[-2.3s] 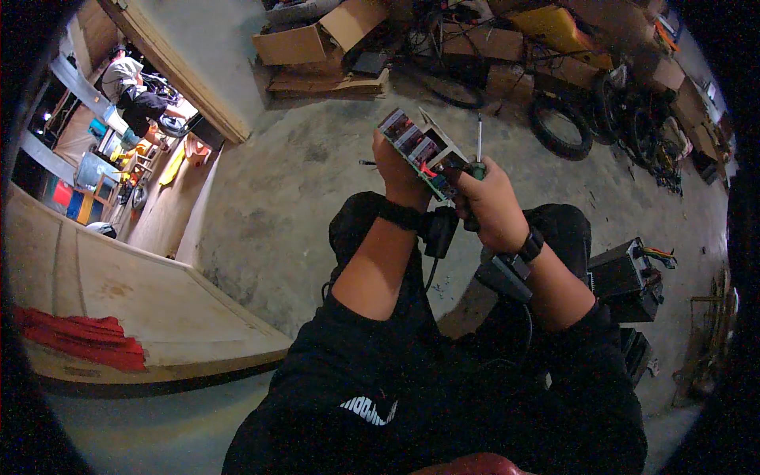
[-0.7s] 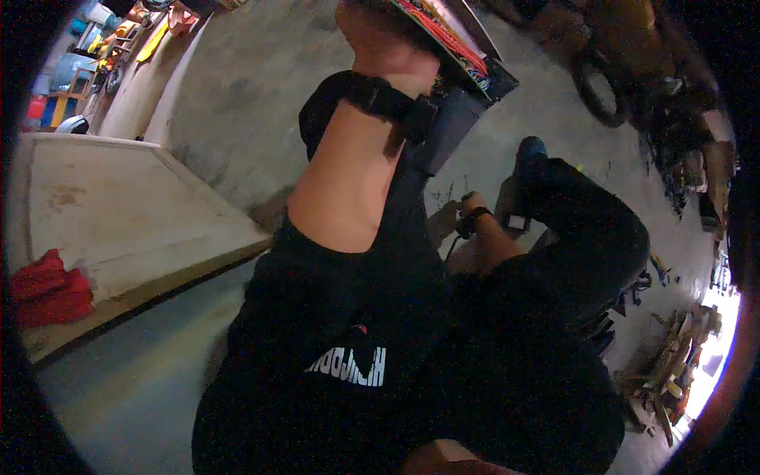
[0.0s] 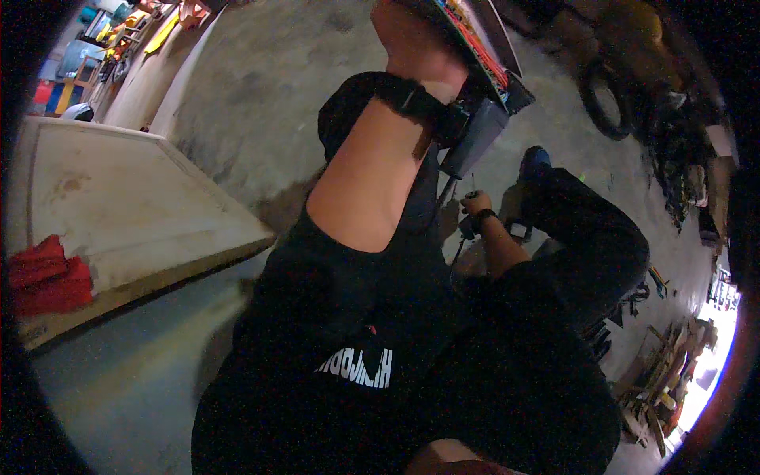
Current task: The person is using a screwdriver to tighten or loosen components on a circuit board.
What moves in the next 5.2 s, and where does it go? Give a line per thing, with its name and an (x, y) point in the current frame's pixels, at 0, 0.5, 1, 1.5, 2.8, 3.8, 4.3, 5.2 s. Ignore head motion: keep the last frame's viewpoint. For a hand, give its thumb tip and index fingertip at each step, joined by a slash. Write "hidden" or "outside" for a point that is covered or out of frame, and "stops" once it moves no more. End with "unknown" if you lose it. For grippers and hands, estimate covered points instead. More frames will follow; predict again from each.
circuit board with metal heat sink and capacitors: (465, 30) (446, 24) (451, 36) (433, 32) (439, 32) (449, 24) stops
green-handled screwdriver: (474, 194) (583, 75) (590, 64) (548, 105) (537, 108) (538, 114) (552, 128) (541, 129)
left hand: outside outside (480, 39)/(474, 16) (476, 46)/(464, 21) (414, 7)/(449, 6) outside outside outside
right hand: (461, 199)/(467, 197) (575, 75)/(566, 73) (582, 78)/(579, 56) (546, 118)/(546, 100) (536, 121)/(538, 105) (535, 124)/(541, 137) (557, 123)/(533, 145) (544, 133)/(533, 155)

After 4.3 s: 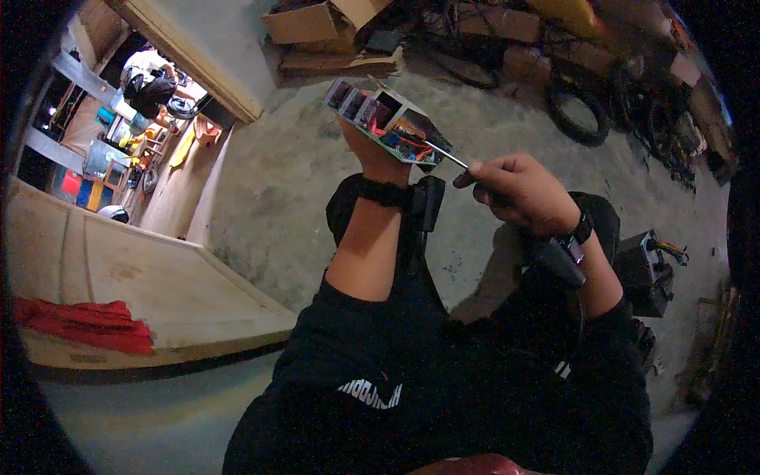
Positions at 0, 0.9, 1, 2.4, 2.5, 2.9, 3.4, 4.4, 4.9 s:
green-handled screwdriver: (473, 172) (467, 176) (467, 175) (470, 152) (466, 152) (462, 154) (465, 156) stops
left hand: (353, 102)/(364, 103) (349, 101)/(367, 100) (349, 101)/(367, 100) (333, 111)/(365, 104) (332, 111)/(364, 104) (329, 113)/(362, 106) (333, 113)/(361, 110) (339, 112)/(363, 111) (341, 114)/(367, 112)
right hand: (472, 167)/(466, 192) (468, 179)/(470, 199) (468, 180)/(468, 197) (487, 162)/(487, 142) (485, 161)/(488, 146) (486, 168)/(492, 147) (483, 172)/(483, 155) stops

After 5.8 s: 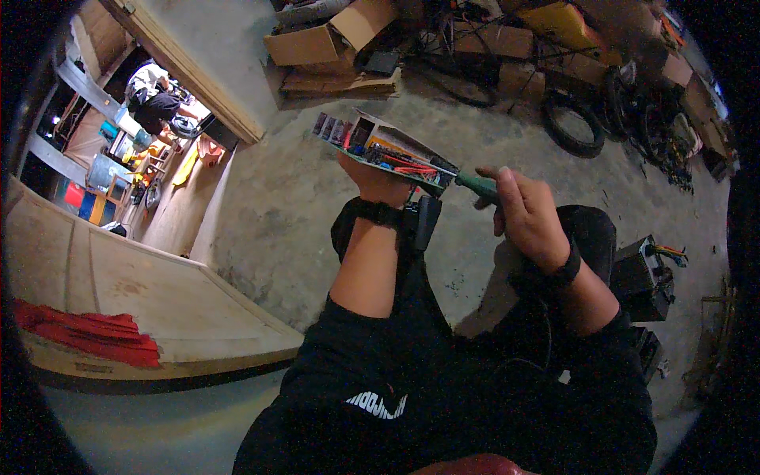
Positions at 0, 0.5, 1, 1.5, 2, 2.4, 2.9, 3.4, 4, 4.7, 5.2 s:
green-handled screwdriver: (464, 179) (464, 182) (467, 176) (469, 172) (469, 170) (469, 171) (466, 170) (464, 173) (465, 175) (464, 181) (487, 154)
left hand: (348, 134)/(374, 138) (350, 134)/(376, 136) (345, 135)/(372, 135) (339, 133)/(369, 131) (335, 136)/(370, 125) (339, 137)/(369, 129) (335, 137)/(367, 126) (337, 137)/(370, 129) (336, 137)/(367, 126) (337, 138)/(370, 125) (336, 144)/(372, 123)
right hand: (481, 200)/(482, 176) (481, 196)/(481, 180) (487, 183)/(488, 158) (491, 179)/(493, 148) (491, 180)/(492, 156) (490, 182)/(494, 155) (492, 182)/(490, 151) (490, 184)/(492, 147) (487, 186)/(490, 155) (481, 195)/(483, 189) (512, 160)/(492, 165)

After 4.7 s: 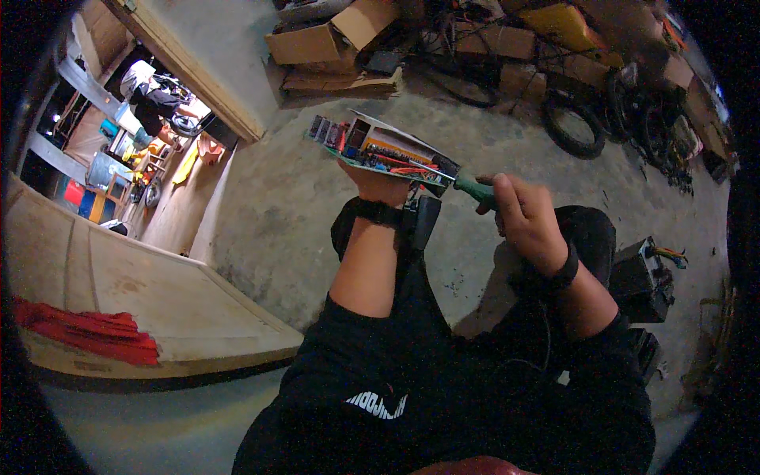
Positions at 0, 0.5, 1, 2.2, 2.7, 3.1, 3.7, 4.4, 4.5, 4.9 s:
circuit board with metal heat sink and capacitors: (382, 151) (385, 151) (404, 154) (405, 150) (380, 141) (389, 145) (400, 147) (384, 149) stops
green-handled screwdriver: (463, 182) (487, 155) (515, 174) (521, 169) (490, 219) (489, 271) (490, 270) (488, 140) (470, 160) (452, 182)
left hand: (337, 138)/(369, 125) (335, 144)/(372, 124) (365, 137)/(391, 131) (377, 126)/(397, 129) (328, 134)/(347, 119) (337, 131)/(357, 118) (336, 129)/(356, 116) (400, 144)/(394, 123) (393, 143)/(394, 123) (370, 147)/(391, 124)
right hand: (480, 197)/(483, 190) (512, 161)/(491, 167) (477, 174)/(474, 169) (487, 167)/(487, 160) (477, 229)/(479, 228) (486, 297)/(485, 291) (482, 286)/(484, 282) (492, 148)/(483, 147) (477, 172)/(468, 162) (457, 194)/(456, 188)

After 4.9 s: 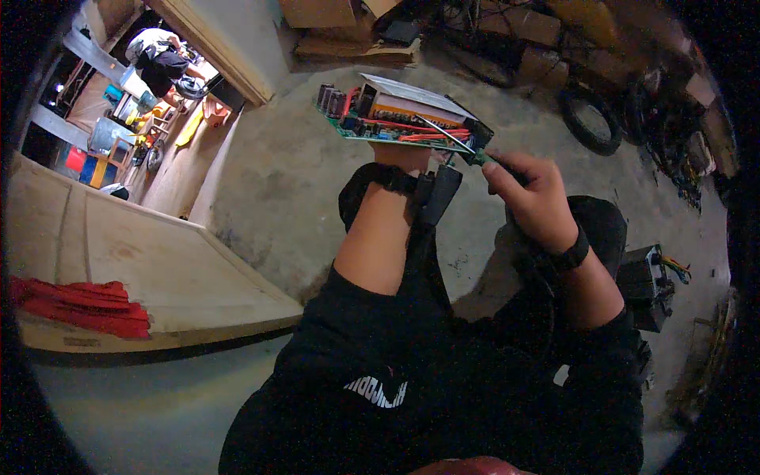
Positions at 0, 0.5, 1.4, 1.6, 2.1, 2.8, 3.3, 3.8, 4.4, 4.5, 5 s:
circuit board with metal heat sink and capacitors: (403, 115) (404, 114) (405, 113) (405, 113) (401, 112) (400, 111) (407, 111) (413, 111) (409, 112) (414, 112) (418, 110)
green-handled screwdriver: (480, 157) (479, 161) (478, 161) (481, 162) (486, 162) (489, 162) (491, 169) (485, 160) (490, 176) (493, 177) (500, 163)
left hand: (391, 111)/(414, 90) (414, 114)/(423, 93) (401, 113)/(420, 93) (427, 118)/(433, 100) (361, 103)/(392, 88) (361, 93)/(381, 91) (378, 89)/(395, 90) (377, 82)/(397, 84) (377, 95)/(399, 91) (386, 91)/(409, 93) (388, 87)/(405, 88)
right hand: (485, 169)/(482, 164) (483, 172)/(480, 167) (482, 173)/(480, 165) (485, 169)/(481, 167) (490, 171)/(487, 165) (493, 174)/(492, 154) (489, 174)/(478, 163) (494, 186)/(486, 149) (501, 171)/(479, 165) (501, 169)/(478, 173) (499, 172)/(504, 152)

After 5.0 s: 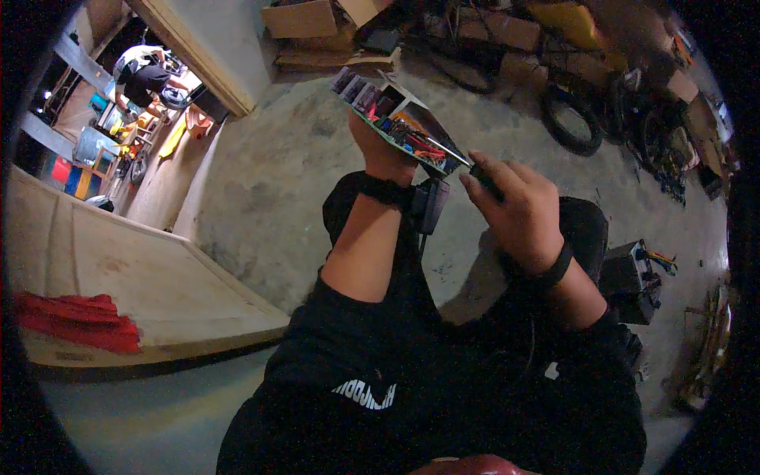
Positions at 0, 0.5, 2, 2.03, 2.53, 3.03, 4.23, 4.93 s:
right hand: (475, 178)/(479, 158) (479, 181)/(459, 173) (477, 182)/(478, 176) (478, 182)/(479, 177) (476, 187)/(477, 176) (480, 180)/(485, 173) (481, 177)/(491, 160) (476, 195)/(462, 165)

